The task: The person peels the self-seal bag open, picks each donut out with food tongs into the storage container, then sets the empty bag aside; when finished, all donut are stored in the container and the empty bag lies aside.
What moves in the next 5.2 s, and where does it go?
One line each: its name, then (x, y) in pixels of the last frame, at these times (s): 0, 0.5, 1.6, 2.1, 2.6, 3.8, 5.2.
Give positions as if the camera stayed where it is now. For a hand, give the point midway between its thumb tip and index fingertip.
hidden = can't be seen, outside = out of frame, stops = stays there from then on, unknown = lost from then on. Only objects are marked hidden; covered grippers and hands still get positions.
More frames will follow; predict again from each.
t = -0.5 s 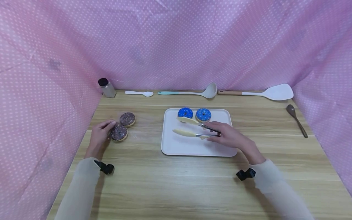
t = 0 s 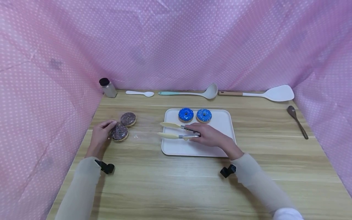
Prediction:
food tongs with cream tips: (180, 131) (168, 132) (158, 128) (155, 128) (149, 128) (146, 129) (151, 128)
right hand: (186, 134) (173, 134) (164, 129) (160, 129) (154, 129) (151, 131) (157, 129)

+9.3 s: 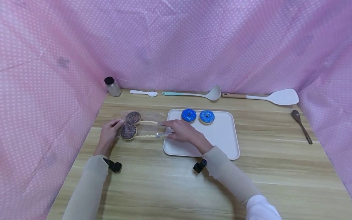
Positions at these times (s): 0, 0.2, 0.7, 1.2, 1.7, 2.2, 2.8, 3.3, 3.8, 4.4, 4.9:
chocolate sprinkled donut: (129, 131) (129, 131) (128, 131) (126, 132) (126, 132) (129, 129) (132, 128) (136, 126) (136, 126) (137, 127) (136, 129)

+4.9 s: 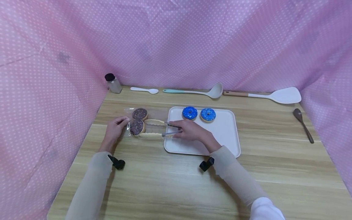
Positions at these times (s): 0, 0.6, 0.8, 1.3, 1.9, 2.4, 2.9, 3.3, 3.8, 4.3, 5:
food tongs with cream tips: (162, 128) (160, 129) (160, 129) (161, 129) (168, 127) (182, 127) (208, 131) (214, 135) (216, 135) (201, 124) (170, 120)
chocolate sprinkled donut: (136, 127) (136, 127) (137, 127) (138, 126) (145, 124) (159, 124) (183, 126) (188, 129) (189, 130) stops
left hand: (127, 119) (127, 119) (127, 119) (125, 119) (124, 118) (123, 118) (121, 118) stops
right hand: (169, 131) (168, 131) (167, 130) (168, 131) (175, 130) (190, 130) (217, 135) (223, 139) (226, 138) (209, 128) (176, 122)

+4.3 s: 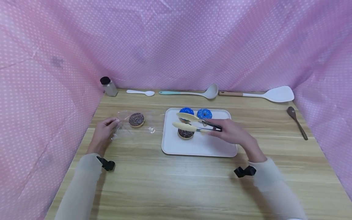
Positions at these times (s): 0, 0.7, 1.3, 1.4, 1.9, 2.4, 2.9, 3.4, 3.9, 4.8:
food tongs with cream tips: (197, 125) (167, 121) (155, 122) (154, 123) (154, 124) (166, 124) (198, 122) (225, 129) (230, 140) (240, 132)
chocolate sprinkled donut: (136, 120) (136, 120) (136, 120) (136, 120) (135, 122) (145, 122) (175, 113) (203, 118) (207, 129) (205, 131)
right hand: (205, 128) (173, 123) (160, 124) (159, 124) (160, 127) (172, 127) (206, 125) (235, 133) (239, 145) (248, 136)

